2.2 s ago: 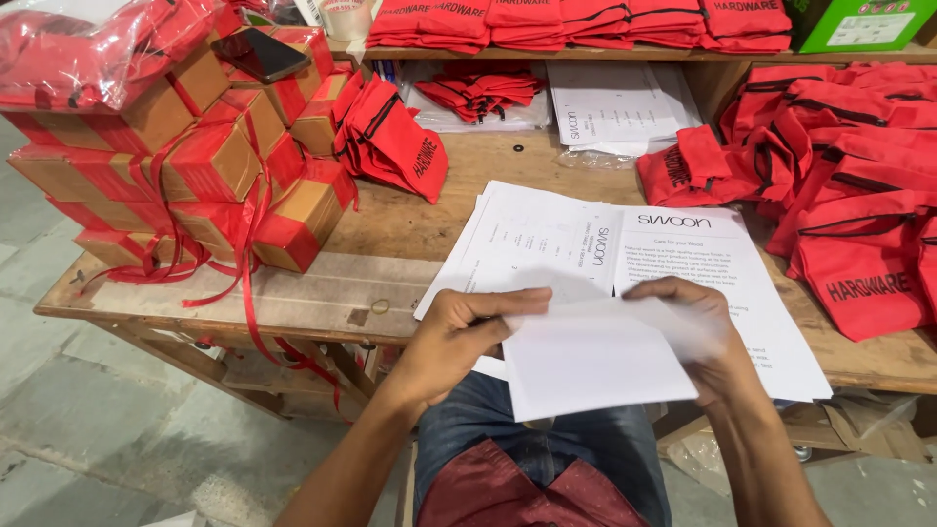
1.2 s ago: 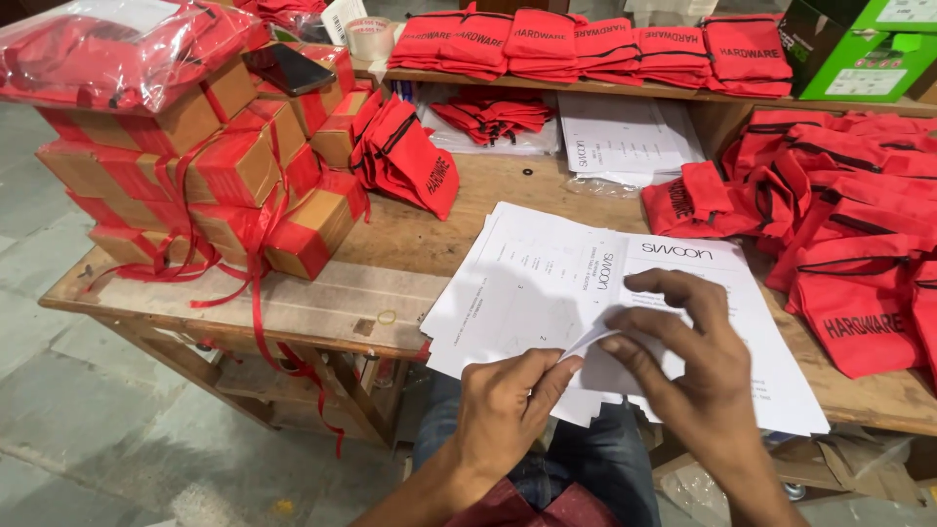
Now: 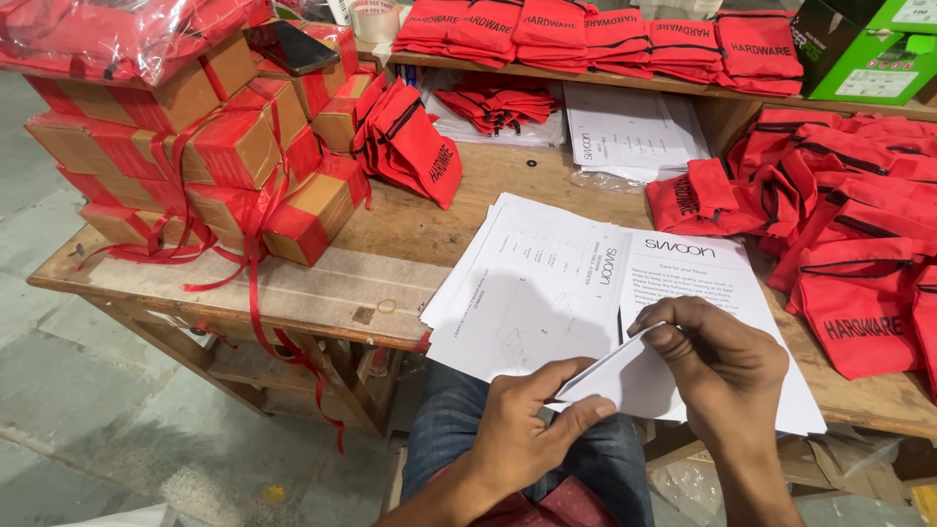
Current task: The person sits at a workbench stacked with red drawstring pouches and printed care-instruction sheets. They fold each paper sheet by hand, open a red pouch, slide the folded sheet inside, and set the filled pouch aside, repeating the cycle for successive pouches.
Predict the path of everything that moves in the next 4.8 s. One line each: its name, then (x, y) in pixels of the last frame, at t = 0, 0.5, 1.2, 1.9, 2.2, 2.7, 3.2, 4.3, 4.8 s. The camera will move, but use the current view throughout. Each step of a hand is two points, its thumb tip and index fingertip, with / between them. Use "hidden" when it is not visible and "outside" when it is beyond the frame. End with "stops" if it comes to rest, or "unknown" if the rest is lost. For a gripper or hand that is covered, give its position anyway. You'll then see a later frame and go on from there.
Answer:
folded white paper: (627, 375) (624, 382) (632, 400) (624, 400) (609, 424) (604, 291) (711, 300) (717, 309) (696, 321)
red HARDWARE zip pouch: (425, 151) (425, 151) (425, 151) (425, 151) (425, 151) (425, 151) (439, 147) (591, 246) (580, 218)
left hand: (609, 404)/(602, 368) (592, 393)/(591, 377) (611, 408)/(614, 365) (588, 391)/(585, 378) (595, 415)/(592, 408) (568, 339)/(573, 348) (417, 152)/(423, 142) (566, 258)/(561, 219) (597, 279)/(590, 260)
right hand: (650, 331)/(651, 322) (647, 343)/(645, 320) (653, 341)/(656, 328) (665, 330)/(659, 321) (643, 399)/(616, 365) (617, 352)/(624, 312) (706, 353)/(697, 371) (711, 342)/(712, 345) (729, 331)/(728, 332)

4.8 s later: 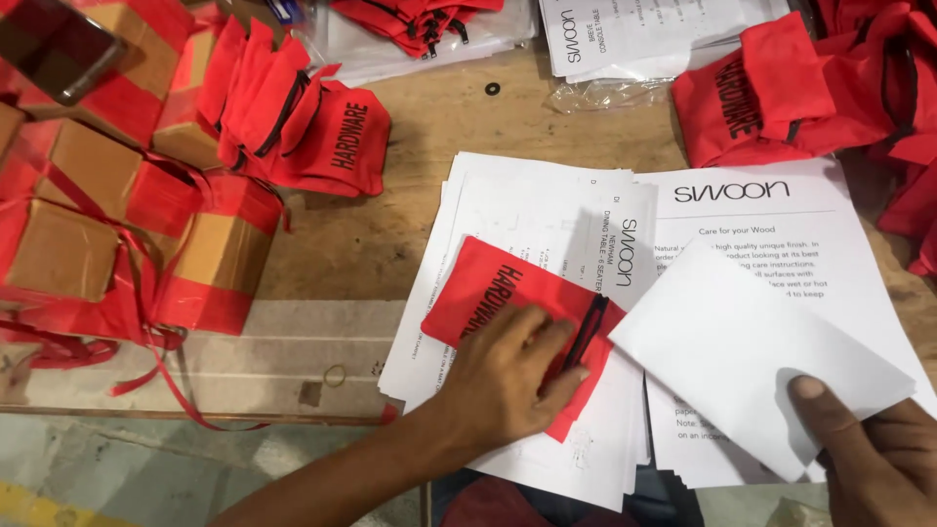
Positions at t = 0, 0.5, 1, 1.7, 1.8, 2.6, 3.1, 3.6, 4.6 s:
folded white paper: (754, 356) (663, 381) (617, 414) (611, 421) (613, 420) (637, 410) (648, 397) (573, 349) (586, 387)
red HARDWARE zip pouch: (520, 329) (502, 307) (498, 299) (513, 302) (510, 310) (504, 371) (479, 442) (484, 372) (484, 354)
left hand: (581, 368)/(568, 329) (549, 352)/(544, 343) (574, 325)/(564, 317) (588, 342)/(590, 322) (581, 337)/(583, 314) (581, 425)/(596, 389) (607, 445)/(625, 412) (518, 301)/(533, 284) (567, 404)/(569, 304)
right hand: (810, 384)/(807, 370) (700, 410)/(712, 387) (673, 444)/(670, 401) (646, 416)/(635, 403) (648, 424)/(638, 412) (640, 428)/(638, 396) (648, 405)/(635, 368) (593, 366)/(600, 364) (613, 457)/(606, 447)

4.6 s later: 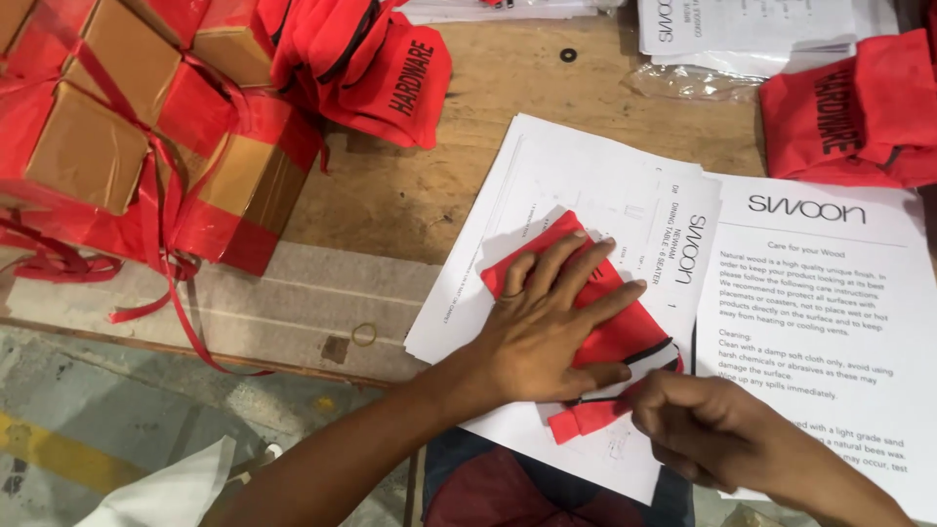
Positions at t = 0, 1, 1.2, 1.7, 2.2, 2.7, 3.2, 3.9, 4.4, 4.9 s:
red HARDWARE zip pouch: (583, 325) (577, 330) (586, 329) (580, 322) (576, 325) (577, 327) (598, 291) (666, 152) outside outside
left hand: (620, 386)/(639, 284) (617, 387)/(658, 357) (621, 390)/(657, 369) (564, 355)/(602, 335) (565, 448)/(552, 386) (553, 443)/(544, 399) (550, 347)/(492, 264) (646, 159)/(642, 136) (641, 220)/(643, 200) (639, 239)/(645, 219)
right hand: (657, 445)/(651, 434) (683, 390)/(680, 363) (726, 373)/(726, 341) (637, 444)/(622, 419) (598, 457)/(581, 409) (700, 382)/(703, 338) (666, 341)/(656, 299) (665, 243)/(697, 177) outside outside

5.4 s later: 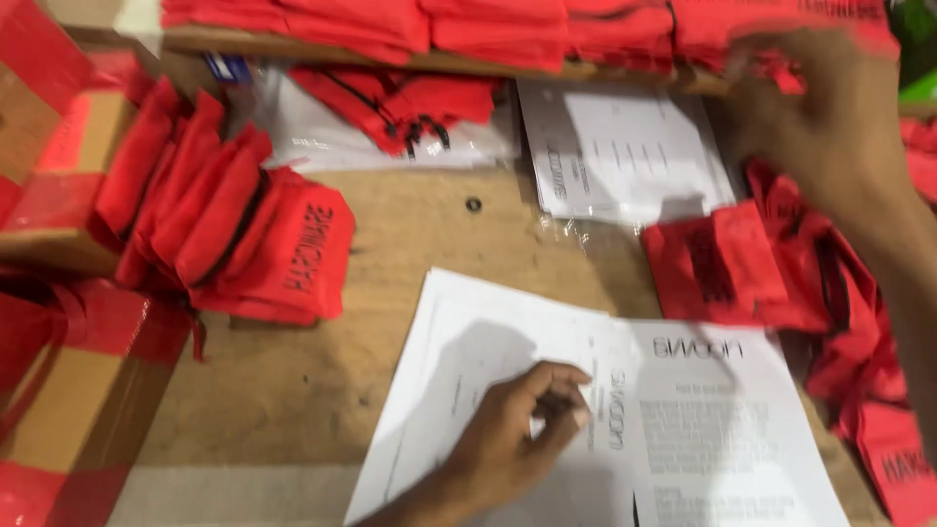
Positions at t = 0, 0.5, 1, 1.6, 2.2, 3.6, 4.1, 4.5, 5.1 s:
printed assembly diagram sheet: (505, 425) (505, 425) (529, 484) (529, 518) outside (526, 519) (532, 518) (526, 526) outside
printed wood care sheet: (717, 439) (717, 439) (717, 439) (717, 439) outside outside outside outside outside
left hand: (583, 417)/(582, 386) outside outside outside outside outside outside outside outside
right hand: (746, 75)/(748, 68) outside outside outside outside outside outside outside outside

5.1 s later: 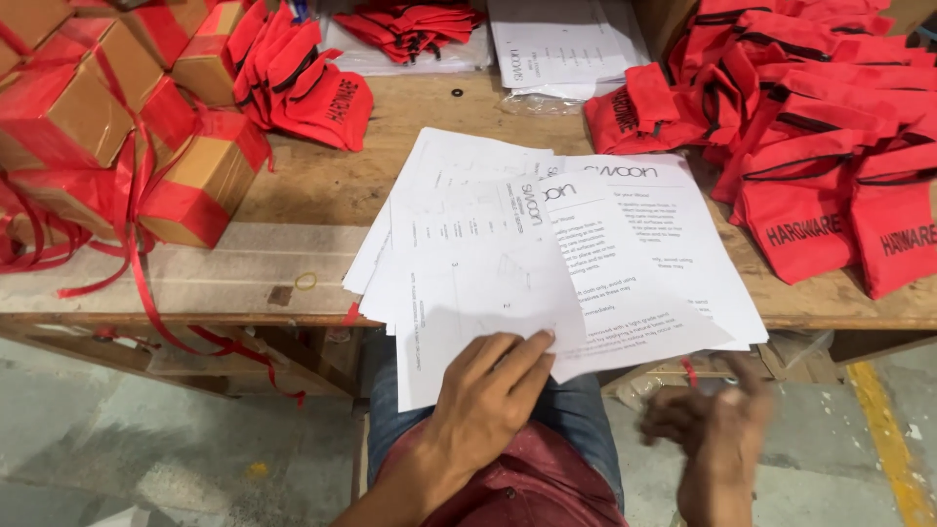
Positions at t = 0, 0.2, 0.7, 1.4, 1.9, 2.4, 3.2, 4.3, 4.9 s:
printed assembly diagram sheet: (483, 285) (497, 290) (540, 279) (566, 249) (525, 194) (523, 198) (528, 201) (487, 228) (491, 228)
printed wood care sheet: (622, 293) (626, 303) (642, 310) (581, 254) (539, 198) (530, 201) (530, 201) (490, 228) (494, 228)
left hand: (539, 372)/(544, 357) (547, 391)/(555, 374) (602, 364)/(609, 321) (469, 221)/(350, 144) (411, 200)/(374, 176) (387, 188)/(369, 181) (480, 237)/(455, 177) (458, 184)/(441, 146) (459, 172)/(457, 142)
right hand: (723, 390)/(728, 360) (661, 367)/(748, 339) (617, 394)/(724, 347) (684, 283)/(691, 257) (619, 194)/(630, 162) (641, 175)/(631, 179) (490, 280)/(488, 210) (492, 200)/(496, 132) (485, 195)/(503, 142)

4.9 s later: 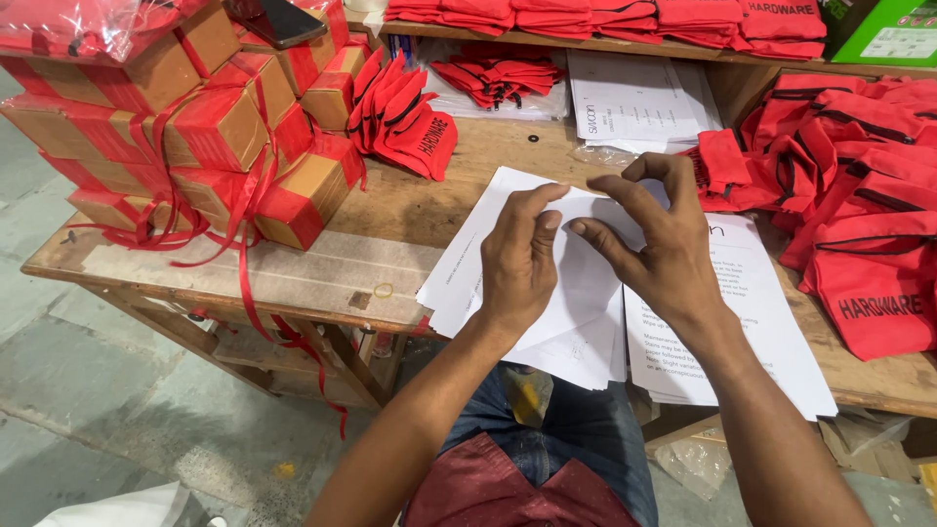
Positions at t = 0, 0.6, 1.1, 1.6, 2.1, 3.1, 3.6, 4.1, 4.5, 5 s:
printed assembly diagram sheet: (578, 263) (581, 262) (599, 297) (545, 236) (543, 255) (557, 303) (565, 279) (560, 301) (581, 294) (632, 261)
printed wood care sheet: (578, 263) (581, 262) (599, 297) (545, 236) (543, 255) (605, 238) (574, 283) (574, 250) (599, 220) (632, 261)
left hand: (556, 210)/(560, 184) (545, 202)/(542, 181) (573, 216)/(571, 184) (479, 165)/(475, 151) (471, 204)/(476, 182) (497, 247)/(511, 224) (497, 243)/(503, 242) (498, 234)/(497, 208) (503, 242)/(497, 213) (485, 280)/(494, 253)
right hand: (575, 232)/(598, 187) (589, 225)/(630, 155) (640, 212)/(640, 201) (606, 304)/(597, 269) (645, 330)/(634, 291) (665, 292)/(672, 272) (674, 312)/(652, 272) (666, 276)/(652, 266) (676, 281)/(668, 270) (699, 266)/(696, 253)

